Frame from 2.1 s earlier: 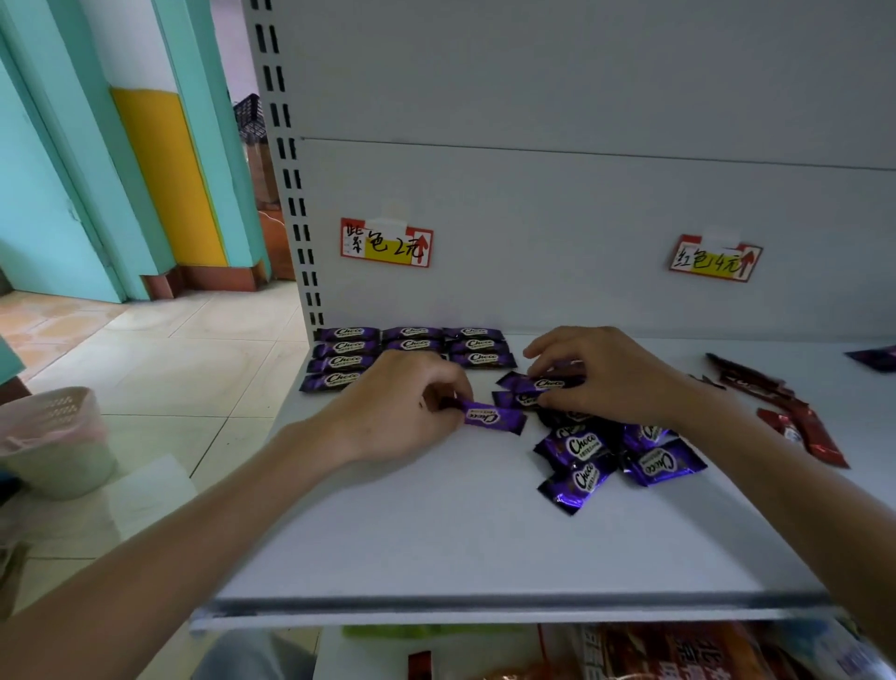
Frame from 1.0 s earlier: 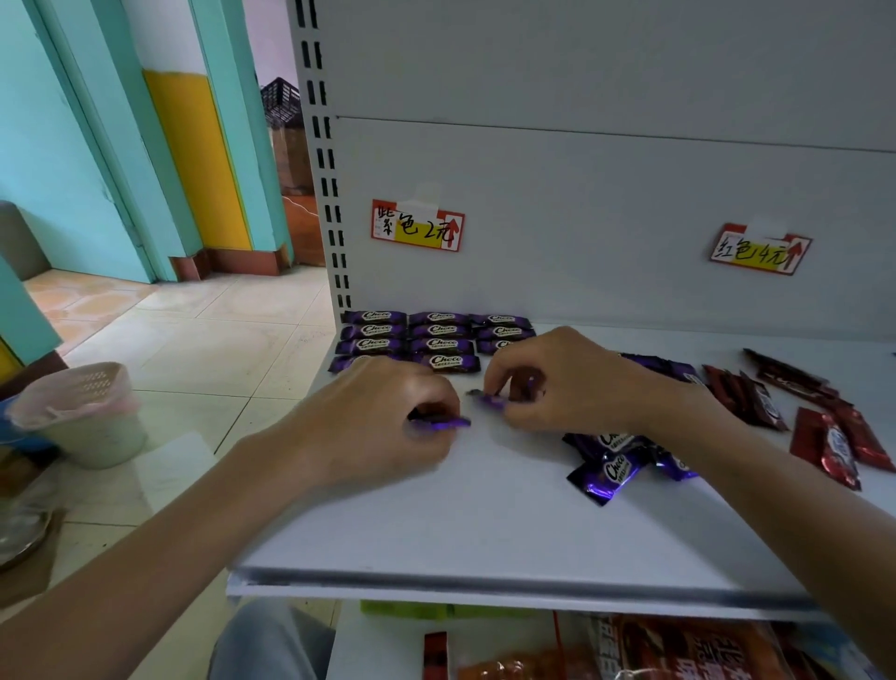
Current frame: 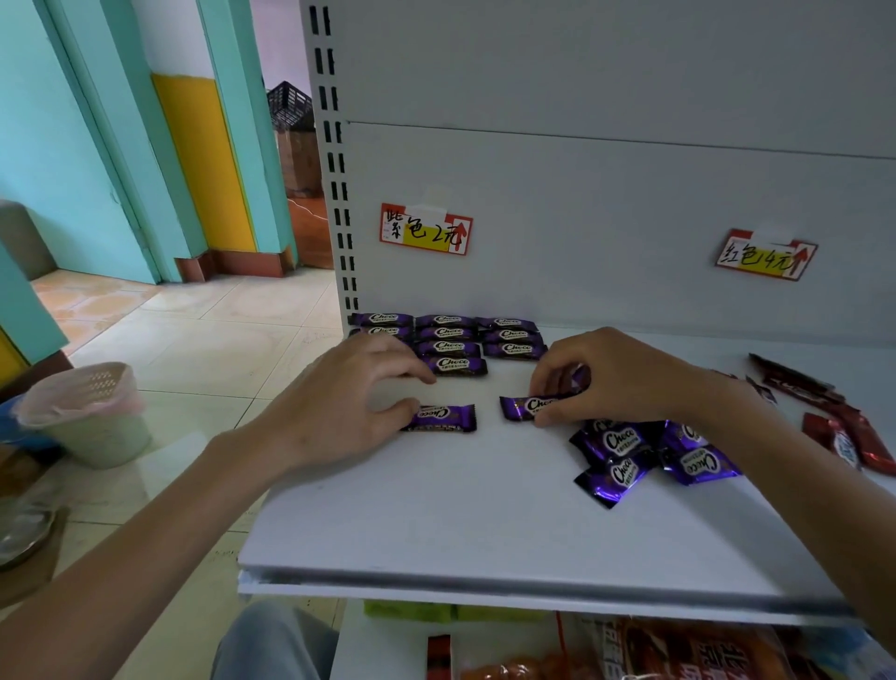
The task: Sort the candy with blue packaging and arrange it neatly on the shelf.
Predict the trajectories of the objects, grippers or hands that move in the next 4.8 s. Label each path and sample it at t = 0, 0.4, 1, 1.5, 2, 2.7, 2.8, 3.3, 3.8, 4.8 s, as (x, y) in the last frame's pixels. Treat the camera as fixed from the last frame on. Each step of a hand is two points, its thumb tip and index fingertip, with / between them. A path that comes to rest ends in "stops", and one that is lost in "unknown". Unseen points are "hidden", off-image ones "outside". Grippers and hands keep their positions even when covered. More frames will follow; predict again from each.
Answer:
purple Choco candy packet: (438, 416) (432, 410) (378, 390) (361, 420) (381, 421) (384, 384) (381, 384) stops
purple Choco candy packet: (536, 407) (532, 383) (527, 373) (524, 370) stops
purple Choco candy packet: (617, 477) (617, 477) (617, 477) (617, 477) (617, 477) (617, 477) (617, 477) (617, 477) (617, 477) (533, 427)
left hand: (427, 398)/(443, 381) (446, 417)/(446, 405) (386, 388)/(392, 383) (385, 411)/(387, 402) (384, 421)/(390, 399) (382, 392)/(380, 379) (379, 392)/(376, 380) (379, 394)/(374, 378) (618, 473)/(602, 404) (522, 437)/(518, 388)
right hand: (527, 418)/(527, 399) (520, 393)/(517, 376) (518, 377)/(519, 373) (522, 371)/(520, 372) (520, 372)/(519, 371) (517, 368)/(512, 366) (517, 369)/(513, 365) (520, 361)/(515, 360) (608, 392)/(587, 359) (593, 374)/(577, 373)

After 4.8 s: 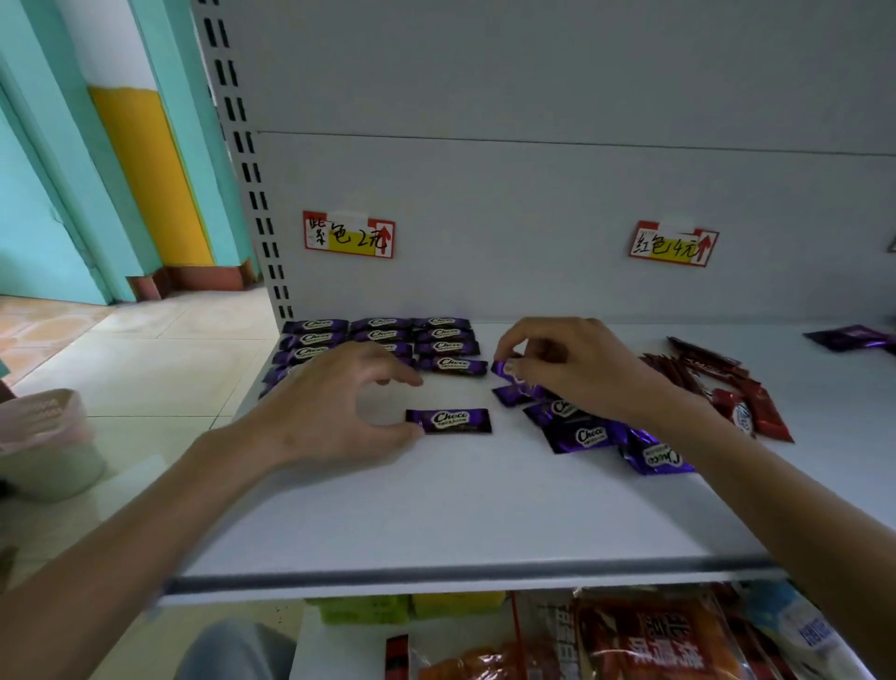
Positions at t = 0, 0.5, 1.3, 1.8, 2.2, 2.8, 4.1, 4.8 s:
purple Choco candy packet: (449, 419) (413, 410) (385, 390) (380, 386) (377, 385) stops
purple Choco candy packet: (518, 376) (509, 393) (458, 386) (457, 384) (460, 375) stops
purple Choco candy packet: hidden hidden hidden hidden (583, 386) (576, 396) (308, 441) (286, 420)
purple Choco candy packet: hidden hidden hidden hidden hidden (635, 370) (409, 423) (371, 412)
left hand: (433, 429)/(436, 383) (410, 422)/(417, 394) (377, 393)/(383, 381) (375, 390)/(381, 378) (487, 378)/(497, 354) (561, 401)/(571, 365) (325, 433)/(325, 428) (286, 422)/(309, 411)
right hand: (510, 365)/(494, 365) (508, 391)/(481, 385) (446, 382)/(451, 382) (443, 376)/(450, 379) (589, 327)/(562, 328) (616, 388)/(588, 341) (409, 425)/(396, 411) (371, 410)/(363, 405)

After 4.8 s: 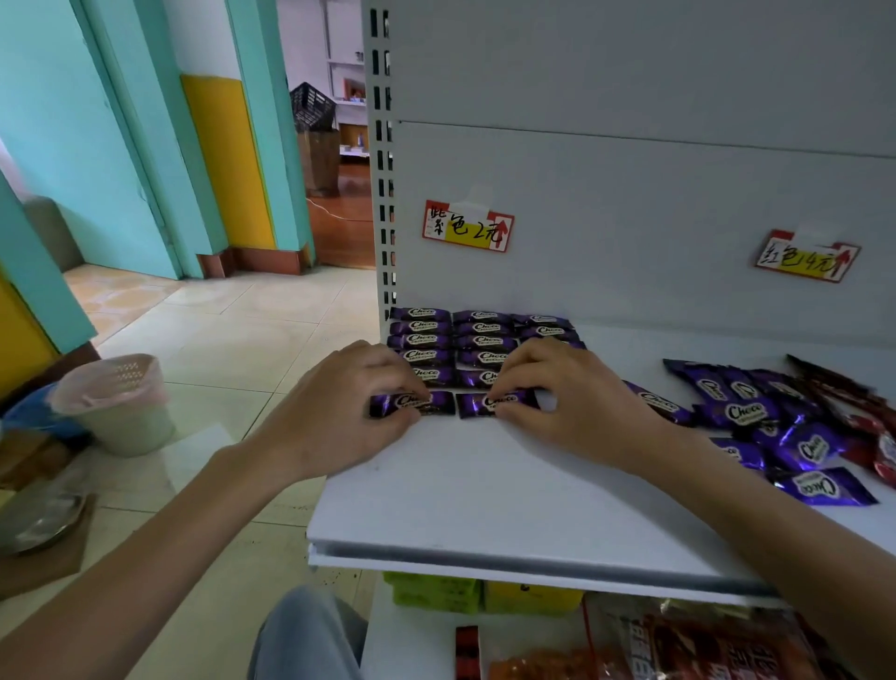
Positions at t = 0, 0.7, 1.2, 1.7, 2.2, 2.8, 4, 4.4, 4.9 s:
purple Choco candy packet: (736, 453) (736, 453) (736, 453) (694, 451) (639, 470) (491, 457) (416, 420) (386, 420) (386, 420)
purple Choco candy packet: hidden hidden (691, 416) (677, 405) (636, 417) (583, 412) (571, 400) stops
left hand: (422, 406)/(432, 397) (443, 398)/(450, 379) (677, 439)/(666, 418) (671, 458)/(670, 430) (622, 451)/(629, 428) (512, 475)/(504, 445) (470, 410)/(474, 382) (720, 415)/(719, 393) (757, 426)/(762, 409)
right hand: (492, 402)/(481, 396) (508, 371)/(501, 366) (673, 398)/(665, 381) (664, 405)/(654, 392) (629, 409)/(618, 401) (577, 417)/(570, 411) (621, 374)/(608, 374) (799, 389)/(778, 374) (823, 442)/(783, 404)

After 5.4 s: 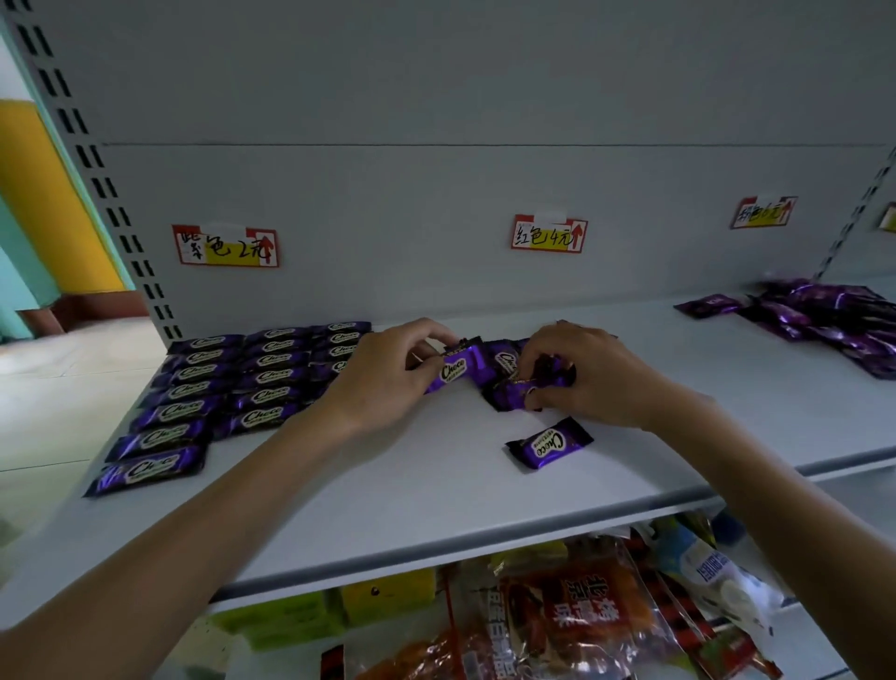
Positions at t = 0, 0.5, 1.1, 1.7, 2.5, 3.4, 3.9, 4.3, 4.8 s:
purple Choco candy packet: (451, 370) (322, 455) (298, 465) (308, 484) (251, 453) (254, 446) stops
purple Choco candy packet: (529, 388) (402, 433) (405, 438) (397, 456) (343, 436) (344, 425) stops
purple Choco candy packet: (549, 443) (549, 443) (549, 443) (549, 443) (549, 443) (549, 443) (546, 441) (508, 407) (284, 451)
purple Choco candy packet: hidden hidden hidden hidden hidden hidden (523, 367) (526, 383) (453, 426)
left hand: (443, 359)/(462, 345) (311, 427)/(335, 440) (315, 483)/(332, 449) (301, 486)/(321, 455) (246, 457)/(255, 447) (383, 420)/(393, 399) (549, 446)/(539, 419) (499, 424)/(508, 405) (277, 439)/(294, 431)
right hand: (521, 396)/(518, 377) (394, 429)/(376, 426) (395, 420)/(378, 423) (383, 461)/(371, 447) (344, 443)/(325, 438) (457, 368)/(444, 362) (508, 379)/(509, 365) (513, 373)/(512, 362) (364, 411)/(336, 416)

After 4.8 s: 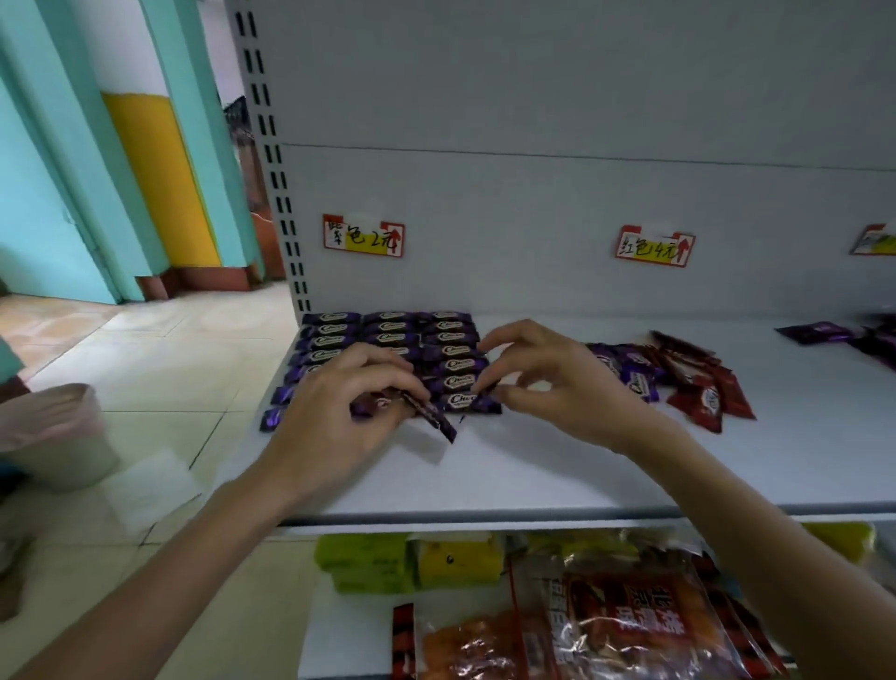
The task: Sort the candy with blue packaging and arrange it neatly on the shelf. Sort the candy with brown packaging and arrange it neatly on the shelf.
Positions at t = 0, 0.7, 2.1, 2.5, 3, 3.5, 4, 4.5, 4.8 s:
purple Choco candy packet: (424, 412) (354, 469) (303, 476) (305, 466) (299, 436) (304, 436) (294, 438) stops
purple Choco candy packet: (560, 413) (445, 466) (397, 453) (388, 448) (375, 433) stops
purple Choco candy packet: hidden (534, 372) (534, 372) (534, 372) (534, 372) (534, 372) (573, 375) (583, 396) (560, 424)
purple Choco candy packet: hidden (620, 398) (620, 398) (620, 398) (620, 398) (620, 398) (629, 396) (639, 394) (624, 409)
left hand: (413, 403)/(434, 397) (342, 481)/(363, 461) (292, 471)/(310, 481) (289, 479)/(302, 463) (288, 448)/(297, 434) (320, 433)/(341, 406) (577, 392)/(583, 355) (570, 386)/(570, 403) (572, 432)/(572, 399)
right hand: (485, 389)/(469, 389) (433, 454)/(430, 455) (400, 461)/(389, 450) (391, 452)/(379, 445) (382, 436)/(370, 431) (412, 408)/(400, 390) (636, 398)/(627, 376) (640, 386)/(625, 375) (623, 393)/(604, 386)

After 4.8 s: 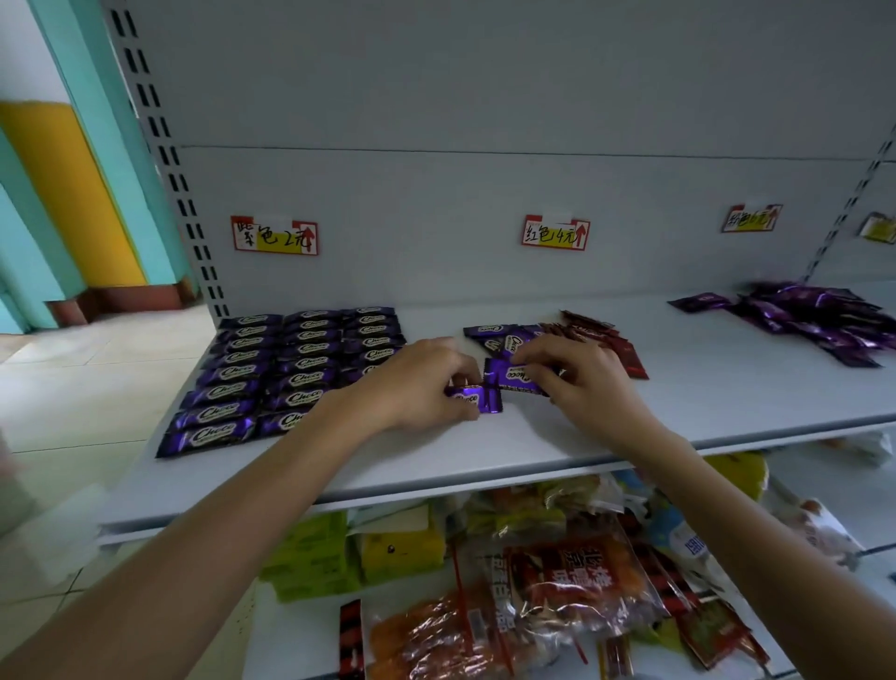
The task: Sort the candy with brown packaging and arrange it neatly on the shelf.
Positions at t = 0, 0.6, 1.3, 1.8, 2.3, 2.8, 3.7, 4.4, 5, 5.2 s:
purple Choco candy packet: (473, 398) (393, 434) (369, 451) (363, 449) (363, 432) (353, 428) (382, 409) (382, 409) (372, 409) (382, 408)
purple Choco candy packet: (518, 374) (440, 403) (423, 430) (430, 443) (426, 443) (427, 421) (412, 448) (164, 473) (188, 466) (184, 469)
left hand: (484, 404)/(485, 375) (391, 432)/(401, 420) (349, 457)/(385, 437) (375, 452)/(373, 439) (358, 439)/(360, 423) (359, 428)/(357, 418) (341, 371)/(353, 365) (147, 456)/(173, 439) (219, 460)/(249, 433) (210, 462)/(240, 438)
right hand: (526, 364)/(510, 359) (471, 396)/(434, 391) (440, 381)/(429, 401) (424, 429)/(425, 410) (454, 435)/(414, 427) (438, 415)/(424, 404) (424, 451)/(420, 436) (210, 455)/(211, 439) (348, 403)/(336, 394) (383, 408)/(371, 405)

